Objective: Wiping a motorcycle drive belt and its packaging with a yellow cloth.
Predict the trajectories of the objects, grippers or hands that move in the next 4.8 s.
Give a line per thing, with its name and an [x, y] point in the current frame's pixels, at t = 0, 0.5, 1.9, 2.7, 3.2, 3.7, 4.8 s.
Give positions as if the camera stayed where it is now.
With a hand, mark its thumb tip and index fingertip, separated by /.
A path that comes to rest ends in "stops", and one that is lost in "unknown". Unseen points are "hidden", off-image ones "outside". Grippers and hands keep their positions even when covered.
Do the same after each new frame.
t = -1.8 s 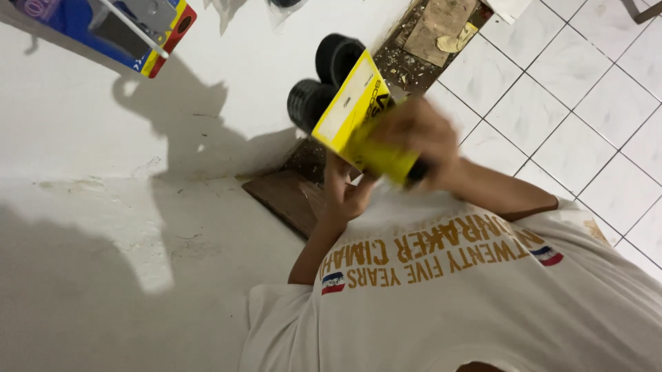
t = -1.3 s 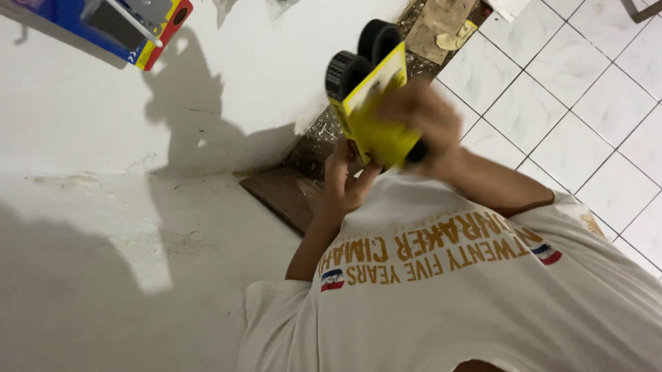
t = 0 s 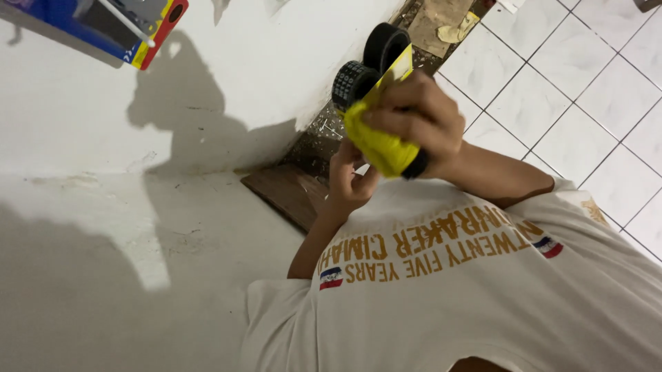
black drive belt in yellow cardboard sleeve: [376, 91] [371, 106] [376, 93] [351, 84] [355, 82] [377, 92] [372, 99]
yellow cloth with black trim: [381, 145] [421, 86] [398, 128] [385, 120] [381, 132] [404, 116] [433, 79]
left hand: [386, 157]/[374, 140] [381, 154]/[370, 134] [386, 159]/[375, 132] [370, 155]/[353, 122] [380, 159]/[364, 120] [384, 164]/[373, 125] [380, 163]/[371, 135]
right hand: [369, 146]/[381, 102] [382, 97]/[397, 73] [392, 124]/[403, 95] [372, 117]/[379, 88] [381, 134]/[378, 99] [382, 121]/[392, 88] [402, 101]/[413, 66]

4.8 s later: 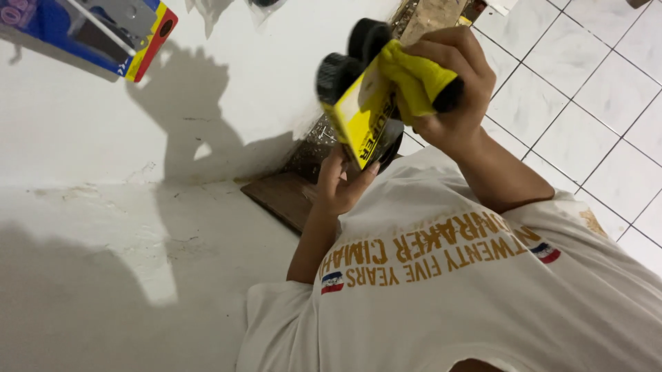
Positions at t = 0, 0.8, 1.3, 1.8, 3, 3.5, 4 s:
black drive belt in yellow cardboard sleeve: [364, 103] [353, 99] [349, 94] [359, 92] [339, 94] [375, 77] [363, 85]
yellow cloth with black trim: [416, 83] [403, 95] [463, 255] hidden [393, 111] [419, 119] [410, 123]
left hand: [374, 166]/[364, 139] [368, 167]/[356, 135] [363, 159]/[350, 125] [369, 159]/[353, 121] [353, 166]/[332, 122] [363, 278]/[374, 270] unknown
right hand: [387, 105]/[396, 71] [390, 110]/[388, 74] [473, 275]/[409, 313] unknown

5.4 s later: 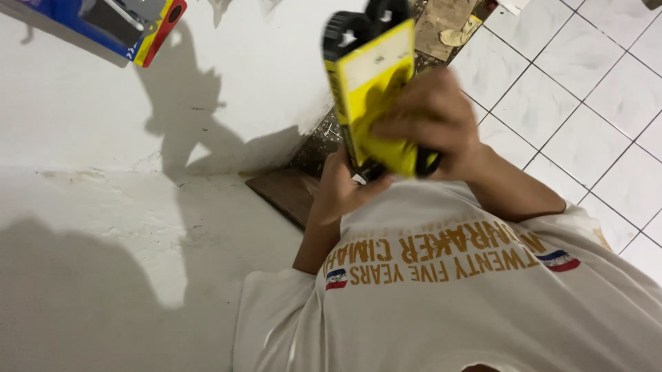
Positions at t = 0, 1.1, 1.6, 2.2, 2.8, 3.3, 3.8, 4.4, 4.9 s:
black drive belt in yellow cardboard sleeve: [370, 88] [363, 82] [365, 84] [354, 80] [331, 85] [336, 83] [322, 77] [348, 76] [351, 84]
yellow cloth with black trim: [393, 143] [396, 123] [401, 104] [373, 154] [400, 130] [401, 123] [387, 130] [381, 143] [416, 85]
left hand: [395, 173]/[382, 138] [386, 194]/[371, 135] [384, 198]/[373, 137] [383, 198]/[369, 136] [359, 184]/[352, 137] [341, 171]/[332, 131] [323, 172]/[330, 131] [319, 164]/[335, 118] [372, 155]/[331, 110]
right hand: [388, 155]/[384, 126] [390, 140]/[382, 106] [388, 124]/[387, 90] [377, 162]/[363, 133] [398, 152]/[383, 115] [400, 143]/[386, 100] [391, 157]/[377, 110] [360, 150]/[364, 123] [395, 116]/[399, 64]

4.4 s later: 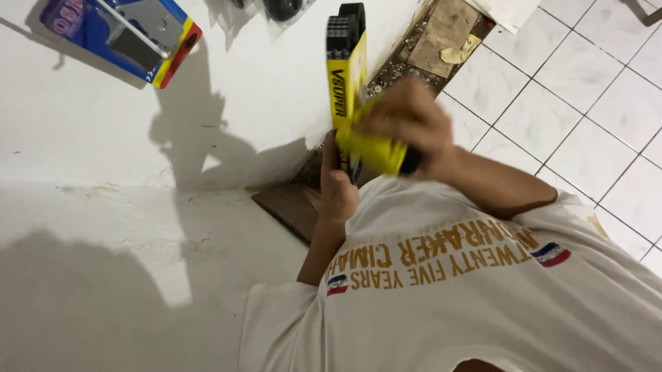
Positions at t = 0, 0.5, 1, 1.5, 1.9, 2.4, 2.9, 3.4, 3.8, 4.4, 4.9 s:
black drive belt in yellow cardboard sleeve: [346, 88] [347, 94] [362, 102] [388, 126] [394, 143] [390, 136] [335, 89] [352, 84] [360, 95] [361, 91] [359, 99]
yellow cloth with black trim: [378, 148] [405, 91] [458, 55] [472, 52] [465, 72] [470, 49] [362, 166] [373, 164] [411, 110] [387, 161] [452, 51]
left hand: [322, 172]/[336, 128] [371, 160]/[330, 119] [377, 166]/[342, 130] [372, 186]/[358, 145] [371, 197]/[362, 152] [368, 200]/[357, 150] [361, 158]/[324, 114] [364, 170]/[334, 118] [380, 170]/[340, 123] [380, 171]/[330, 120] [383, 174]/[300, 141]
right hand: [358, 155]/[360, 130] [388, 121]/[388, 72] [433, 62]/[444, 25] [456, 76]/[445, 45] [440, 62]/[418, 44] [459, 59]/[446, 37] [354, 174]/[350, 142] [391, 172]/[372, 133] [406, 129]/[414, 84] [386, 163]/[385, 136] [431, 54]/[444, 25]

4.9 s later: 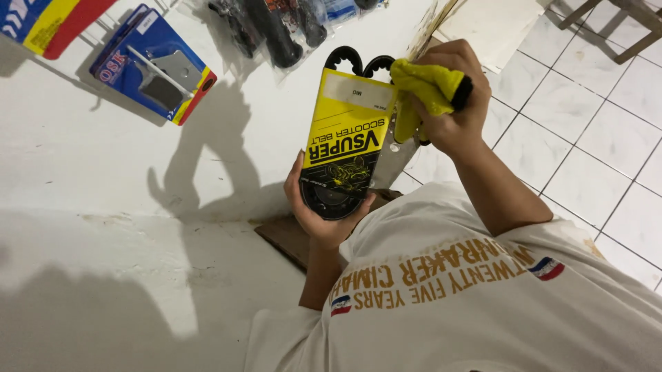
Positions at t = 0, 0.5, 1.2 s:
yellow cloth with black trim: [426, 91] [390, 92] [351, 184]
left hand: [373, 198]/[296, 169] [374, 193]/[306, 195] [376, 203]/[315, 181]
right hand: [409, 94]/[417, 71] [381, 110]/[383, 90] [368, 185]/[346, 157]

